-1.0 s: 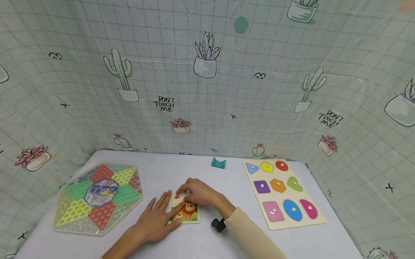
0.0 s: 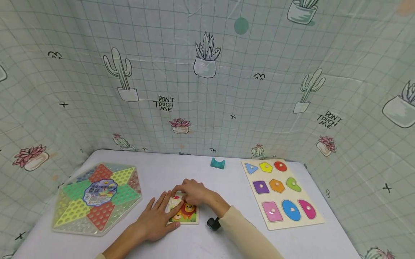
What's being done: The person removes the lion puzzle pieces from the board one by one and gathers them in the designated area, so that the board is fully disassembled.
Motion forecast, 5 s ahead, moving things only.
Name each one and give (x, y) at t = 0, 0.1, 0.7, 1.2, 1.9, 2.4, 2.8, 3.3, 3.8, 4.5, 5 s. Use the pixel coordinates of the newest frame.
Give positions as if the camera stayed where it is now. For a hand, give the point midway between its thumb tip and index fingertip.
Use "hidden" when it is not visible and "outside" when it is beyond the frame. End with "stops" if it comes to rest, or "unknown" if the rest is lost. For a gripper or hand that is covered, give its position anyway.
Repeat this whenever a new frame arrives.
cream puzzle piece with pink logo: (176, 199) (176, 199) (176, 199) (176, 199) (176, 198) (175, 197) (183, 193) (202, 198) (204, 202) stops
right hand: (180, 196) (180, 196) (180, 196) (180, 195) (178, 194) (175, 195) (185, 187) (204, 191) (205, 196) stops

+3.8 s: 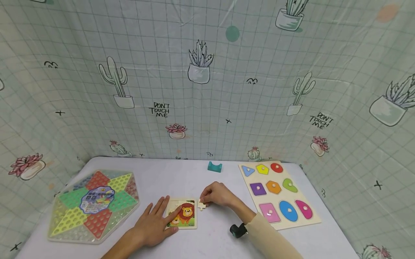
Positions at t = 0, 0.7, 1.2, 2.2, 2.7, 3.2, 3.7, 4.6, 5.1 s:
right hand: (203, 199) (202, 200) (202, 200) (203, 199) (203, 199) (202, 197) (188, 197) (184, 200) (184, 200)

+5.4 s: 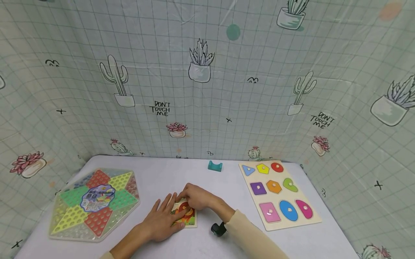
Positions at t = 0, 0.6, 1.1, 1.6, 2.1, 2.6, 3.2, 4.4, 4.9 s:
cream puzzle piece with brown mane corner: (183, 202) (183, 202) (183, 202) (183, 202) (183, 202) (182, 202) (182, 200) (211, 202) (212, 202)
right hand: (184, 199) (183, 199) (183, 199) (183, 198) (183, 199) (183, 198) (184, 198) (211, 197) (213, 198)

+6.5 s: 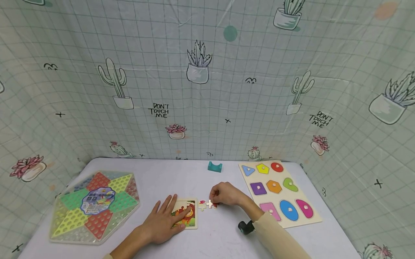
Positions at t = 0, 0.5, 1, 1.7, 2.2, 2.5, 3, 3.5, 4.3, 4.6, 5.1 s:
right hand: (213, 200) (213, 200) (213, 199) (213, 199) (210, 195) (200, 197) (191, 205) (191, 204) (191, 205) (191, 204) (191, 198)

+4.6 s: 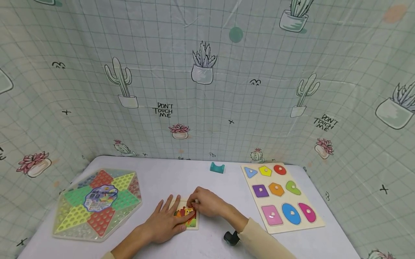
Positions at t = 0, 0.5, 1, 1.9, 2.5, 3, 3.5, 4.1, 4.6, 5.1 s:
puzzle piece with red-brown mane and leaves: (193, 204) (192, 201) (192, 202) (200, 200) (220, 206) (224, 206) stops
right hand: (192, 205) (192, 199) (193, 200) (201, 192) (222, 200) stops

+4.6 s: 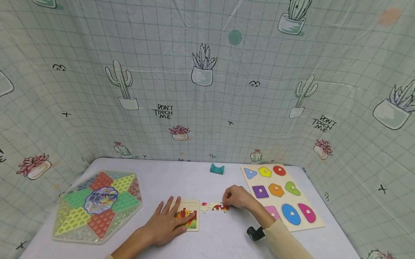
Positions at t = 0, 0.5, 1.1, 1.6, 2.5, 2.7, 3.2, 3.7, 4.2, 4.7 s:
right hand: (225, 202) (224, 202) (224, 202) (224, 202) (201, 199) (189, 204) (180, 211) stops

